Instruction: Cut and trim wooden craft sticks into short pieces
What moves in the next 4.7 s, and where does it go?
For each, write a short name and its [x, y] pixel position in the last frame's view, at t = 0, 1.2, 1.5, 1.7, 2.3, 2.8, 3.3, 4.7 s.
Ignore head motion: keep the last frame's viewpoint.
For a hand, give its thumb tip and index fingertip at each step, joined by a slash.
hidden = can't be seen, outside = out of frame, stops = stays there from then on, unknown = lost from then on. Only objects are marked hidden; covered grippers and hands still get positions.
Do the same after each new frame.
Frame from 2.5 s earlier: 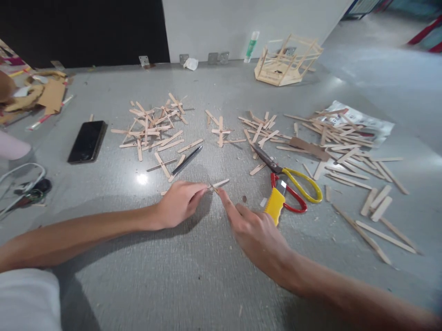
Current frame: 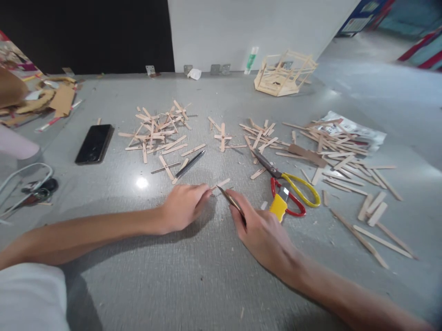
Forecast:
large yellow utility knife: [279, 205] [282, 211] [279, 212] [281, 211] [277, 208] [279, 209] [277, 208] [282, 214]
left hand: [208, 192]/[203, 204] [205, 196]/[205, 200] [206, 196]/[206, 199] [205, 197]/[205, 201] [208, 192]/[204, 199] stops
right hand: [233, 206]/[224, 194] [229, 206]/[220, 199] [230, 208]/[220, 202] [228, 206]/[220, 201] [225, 203]/[219, 203] [228, 203]/[221, 200] [225, 201]/[220, 202] [226, 204]/[222, 205]

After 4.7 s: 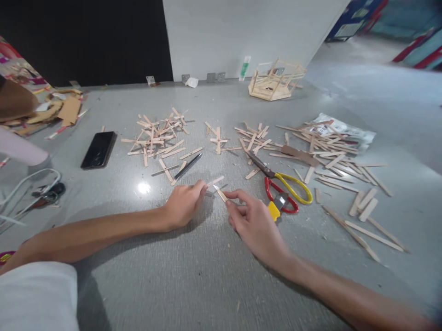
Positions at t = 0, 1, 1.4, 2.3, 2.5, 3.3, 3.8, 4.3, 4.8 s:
wooden craft stick: [212, 182] [228, 194] [230, 200] [208, 200] [208, 199] [208, 200] [211, 196] [211, 205] [210, 207]
slim craft knife: [224, 199] [257, 179] [241, 185] [218, 206] [218, 206] [216, 205] [227, 202] [227, 208] [228, 211]
large yellow utility knife: [274, 211] [266, 223] [266, 223] [268, 208] [269, 207] [272, 217] [279, 227] [280, 218] [278, 216]
left hand: [206, 187]/[203, 197] [223, 198]/[209, 203] [223, 203]/[223, 212] [208, 200]/[192, 211] [208, 199]/[192, 210] [206, 200]/[192, 209] [209, 198]/[199, 209] [209, 204]/[193, 213] [206, 207]/[191, 213]
right hand: [222, 203]/[219, 204] [248, 182]/[255, 198] [235, 191]/[238, 202] [241, 212]/[218, 198] [240, 211]/[217, 198] [237, 212]/[220, 203] [239, 206]/[223, 194] [235, 209]/[226, 206] [236, 210]/[224, 207]

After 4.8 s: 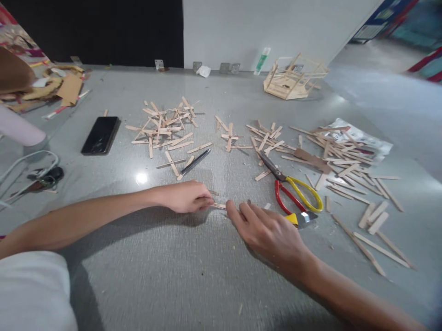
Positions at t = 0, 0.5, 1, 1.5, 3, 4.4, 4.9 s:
wooden craft stick: [217, 206] [216, 206] [216, 205] [216, 205] [240, 192] [244, 200] [239, 191]
slim craft knife: [235, 211] [225, 210] [233, 209] [233, 212] [241, 202] [241, 211] [270, 231]
large yellow utility knife: [290, 221] [290, 221] [288, 227] [292, 237] [296, 234] stops
left hand: [212, 205]/[197, 210] [213, 205]/[197, 209] [213, 205]/[197, 210] [212, 206]/[198, 211] [219, 198]/[215, 199] [223, 212]/[223, 206] [224, 205]/[212, 225]
right hand: [244, 211]/[231, 206] [245, 210]/[229, 205] [244, 211]/[236, 218] [245, 213]/[237, 220] [240, 205]/[234, 210] [237, 214]/[232, 226] [253, 218]/[233, 217]

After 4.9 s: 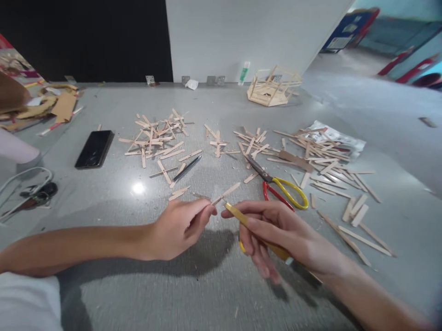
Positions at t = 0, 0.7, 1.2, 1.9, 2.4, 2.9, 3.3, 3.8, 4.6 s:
wooden craft stick: [225, 194] [228, 197] [226, 192] [224, 189] [221, 187] [221, 188] [219, 185] [223, 194] [220, 192]
slim craft knife: [254, 230] [230, 214] [230, 205] [229, 200] [226, 202] [223, 201] [221, 201] [231, 204] [225, 203]
left hand: [212, 208]/[203, 229] [212, 212]/[210, 223] [214, 206]/[211, 216] [211, 206]/[210, 212] [209, 205]/[210, 210] [209, 204]/[208, 212] [206, 205]/[205, 213] [212, 204]/[206, 215] [211, 204]/[198, 221]
right hand: [237, 218]/[222, 220] [234, 208]/[231, 234] [233, 202]/[238, 229] [230, 198]/[237, 224] [224, 199]/[229, 224] unknown

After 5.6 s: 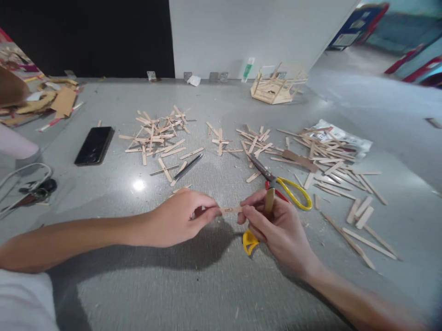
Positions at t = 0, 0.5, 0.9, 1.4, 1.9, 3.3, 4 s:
wooden craft stick: [230, 211] [229, 217] [229, 218] [224, 219] [224, 215] [210, 209] [209, 213]
slim craft knife: [269, 200] [259, 210] [255, 210] [250, 214] [253, 209] [219, 213] [222, 216]
large yellow utility knife: [259, 237] [259, 237] [259, 237] [259, 237] [259, 237] [259, 237] [274, 231]
left hand: [221, 211]/[219, 224] [219, 215]/[225, 222] [218, 215]/[218, 224] [216, 213]/[214, 222] [211, 204]/[208, 214] [206, 208]/[193, 215] [208, 211]/[192, 218]
right hand: [240, 203]/[242, 211] [230, 213]/[235, 220] [228, 214]/[232, 224] [228, 217]/[229, 223] [234, 212]/[235, 215] [239, 215]/[221, 208] [238, 218]/[229, 224]

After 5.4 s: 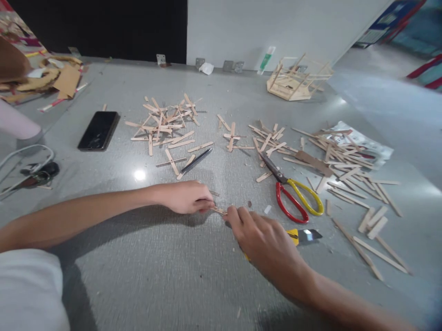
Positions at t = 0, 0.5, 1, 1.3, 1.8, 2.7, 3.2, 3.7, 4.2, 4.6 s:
left hand: [213, 207]/[199, 214] [214, 206]/[199, 213] [213, 206]/[199, 213] [214, 207]/[198, 213] [214, 206]/[198, 214] [212, 206]/[198, 213] [212, 207]/[198, 213] [211, 207]/[199, 214] [214, 209]/[198, 214] [219, 203]/[208, 210]

